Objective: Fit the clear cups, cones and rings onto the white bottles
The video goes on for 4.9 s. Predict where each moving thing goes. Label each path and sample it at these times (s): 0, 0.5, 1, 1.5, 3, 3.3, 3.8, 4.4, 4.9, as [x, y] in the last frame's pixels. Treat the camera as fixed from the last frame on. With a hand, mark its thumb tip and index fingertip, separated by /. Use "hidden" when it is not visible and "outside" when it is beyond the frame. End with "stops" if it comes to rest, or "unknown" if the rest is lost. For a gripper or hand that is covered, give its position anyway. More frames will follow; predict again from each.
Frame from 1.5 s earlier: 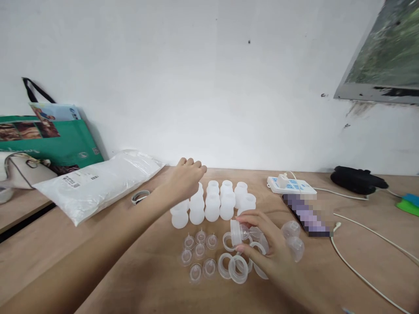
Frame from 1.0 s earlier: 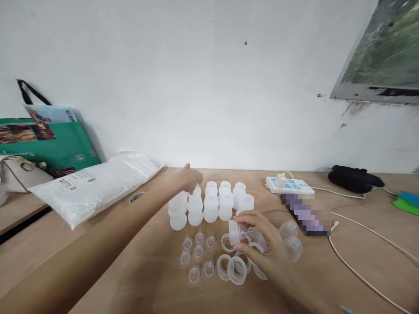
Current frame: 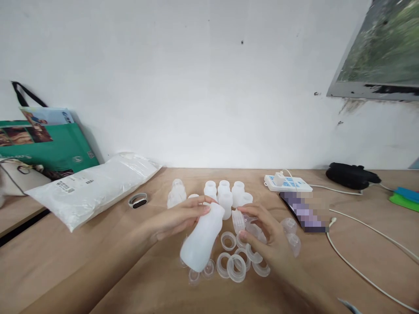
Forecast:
white bottle: [202, 237] [202, 247] [220, 251] [205, 266] [213, 268] [212, 262] [208, 249] [207, 246] [208, 245]
clear ring with cone: [240, 223] [232, 232] [237, 244] [229, 246] [234, 270] [233, 262] [228, 247] [226, 243] [227, 242]
clear cup: hidden hidden hidden hidden [254, 227] [254, 227] [254, 227] [268, 225] [266, 202]
left hand: [214, 209]/[218, 207] [222, 216]/[228, 224] [234, 248]/[233, 235] [219, 242]/[217, 233] [207, 271]/[213, 260] [199, 261]/[214, 249] [190, 259]/[205, 242] [191, 253]/[204, 239] [193, 254]/[204, 241]
right hand: [239, 229]/[237, 212] [233, 241]/[228, 222] [231, 233]/[240, 249] [234, 254]/[233, 218] [227, 291]/[222, 258] [222, 269]/[228, 255] [256, 210]/[258, 212] [271, 219]/[272, 223] [271, 200]/[267, 196]

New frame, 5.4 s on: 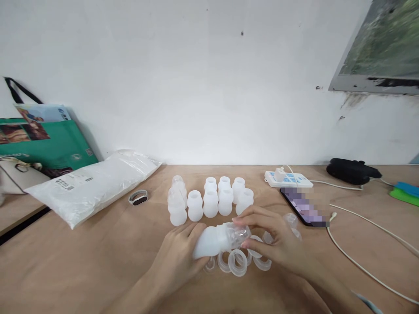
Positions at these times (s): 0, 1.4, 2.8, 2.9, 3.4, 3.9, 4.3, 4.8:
white bottle: [209, 242] [192, 188] stops
clear cup: [240, 234] [194, 177] stops
clear cone: hidden [179, 238] [199, 231] [199, 228] [203, 224] [207, 235] [214, 236] [215, 239]
clear ring: [229, 236] [229, 236] [229, 236] [230, 233] [232, 219] [221, 232] [215, 236] [213, 239]
left hand: [201, 251]/[206, 241] [139, 197]/[149, 190] [197, 228]/[201, 234] [196, 224]/[201, 230] [203, 220]/[203, 224] [217, 241]/[213, 230] [211, 228]/[209, 228] [215, 237]/[207, 227]
right hand: [239, 245]/[232, 229] [197, 180]/[190, 176] [229, 242]/[223, 240] [231, 236]/[224, 235] [238, 227]/[230, 210] [223, 245]/[227, 235] [216, 248]/[213, 226] [219, 238]/[216, 235]

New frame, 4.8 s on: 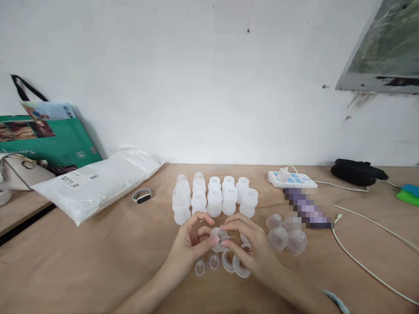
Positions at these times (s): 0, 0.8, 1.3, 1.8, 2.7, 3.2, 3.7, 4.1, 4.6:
clear cone: [221, 239] [224, 242] [224, 239] [244, 227] [249, 219] [243, 229] [243, 231] [237, 223] [243, 234]
clear ring: [219, 239] [217, 244] [217, 240] [236, 226] [243, 218] [237, 231] [236, 235] [231, 229] [236, 237]
white bottle: [199, 203] [199, 203] [199, 203] [199, 203] [206, 222] [208, 257] [216, 247] [208, 254] [217, 253]
left hand: [221, 236]/[212, 227] [228, 256]/[224, 232] [228, 257]/[224, 230] [215, 218]/[213, 206] [204, 229]/[203, 224] [216, 252]/[220, 225] [213, 256]/[225, 237] [215, 242]/[213, 223] [219, 261]/[225, 239]
right hand: [224, 238]/[220, 235] [227, 242]/[235, 248] [231, 237]/[233, 241] [231, 240]/[229, 217] [236, 229]/[235, 209] [235, 248]/[226, 221] [228, 235]/[235, 241] [236, 255]/[228, 210] [231, 239]/[233, 238]

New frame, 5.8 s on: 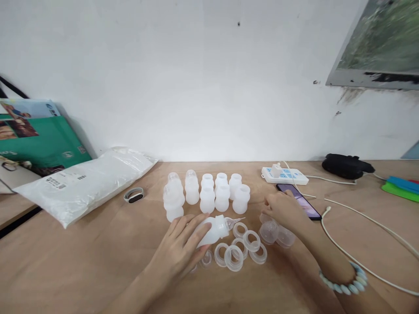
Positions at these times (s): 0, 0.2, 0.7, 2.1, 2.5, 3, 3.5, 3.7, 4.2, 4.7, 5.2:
white bottle: [207, 232] [207, 232] [206, 232] [186, 205] [189, 203] stops
clear cup: [267, 217] [268, 198] [233, 222] [188, 181] stops
clear ring: [234, 258] [234, 258] [234, 258] [234, 258] [234, 258] [234, 258] [233, 249] [214, 224] [209, 232] [214, 238] [215, 238]
clear cone: hidden hidden hidden [207, 232] [207, 232] [207, 232] [207, 232] [207, 232] [207, 232] [214, 236] [215, 236]
left hand: [205, 237]/[212, 227] [205, 237]/[210, 226] [207, 242]/[215, 226] [169, 220]/[158, 202] [169, 216]/[170, 206] [202, 240]/[208, 240] [198, 232]/[206, 234] [191, 227]/[200, 229] [193, 237]/[202, 240] [212, 261]/[223, 251] [219, 268]/[225, 249]
right hand: [267, 204]/[271, 211] [272, 191]/[271, 194] [238, 220]/[232, 216] [188, 195]/[183, 186] [209, 179]/[206, 181] [212, 230]/[210, 226] [228, 261]/[230, 247] [214, 233]/[210, 220] [207, 230]/[206, 226] [220, 235]/[218, 242] [222, 232]/[217, 237]

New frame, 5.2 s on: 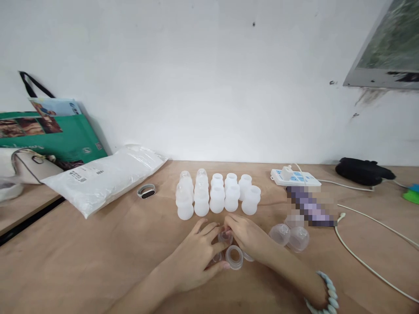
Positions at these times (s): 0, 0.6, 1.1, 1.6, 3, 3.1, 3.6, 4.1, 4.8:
clear ring: [234, 257] [234, 257] [234, 257] [235, 251] [228, 258] [228, 258] [228, 258] [224, 260] [224, 260]
clear cone: [216, 256] [216, 256] [216, 256] [216, 256] [227, 256] [227, 255] [229, 256] [224, 258] [224, 258]
left hand: [230, 266]/[236, 248] [228, 266]/[232, 251] [228, 259]/[234, 248] [219, 240]/[230, 226] [226, 294]/[237, 268] [226, 293]/[240, 266] [225, 312]/[242, 280] [199, 252]/[208, 265] [217, 169]/[218, 175]
right hand: [231, 231]/[227, 236] [231, 232]/[228, 237] [234, 228]/[228, 228] [233, 262]/[234, 245] [232, 251]/[232, 259] [232, 251]/[232, 259] [234, 254]/[230, 254] [235, 242]/[233, 237] [228, 235]/[225, 230]

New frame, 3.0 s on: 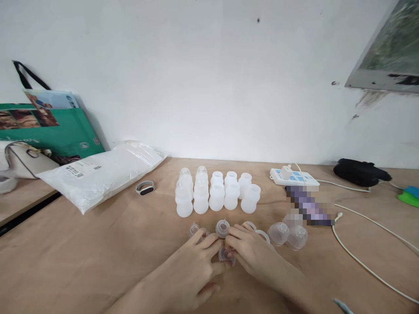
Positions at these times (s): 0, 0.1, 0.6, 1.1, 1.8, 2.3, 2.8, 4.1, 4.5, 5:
clear ring: [223, 229] [223, 229] [223, 229] [223, 229] [224, 229] [229, 221] [249, 204] [239, 232] [239, 239] [242, 222]
clear cone: [223, 227] [223, 227] [223, 227] [223, 227] [225, 228] [231, 220] [253, 202] hidden [245, 232] [251, 217]
white bottle: [217, 178] [217, 178] [217, 178] [217, 178] [217, 178] [219, 170] hidden [227, 240] [213, 269] [217, 240]
left hand: [225, 291]/[236, 265] [225, 290]/[239, 264] [223, 309]/[240, 277] [198, 249]/[207, 262] [217, 167]/[218, 173] [213, 158]/[215, 162] unknown
right hand: [230, 249]/[230, 256] [230, 249]/[230, 256] [233, 251]/[229, 251] [234, 240]/[232, 235] [227, 233]/[224, 228] [231, 228]/[226, 217] [247, 212]/[245, 199] [233, 227]/[236, 223] [236, 257]/[228, 231] [241, 235]/[234, 216]

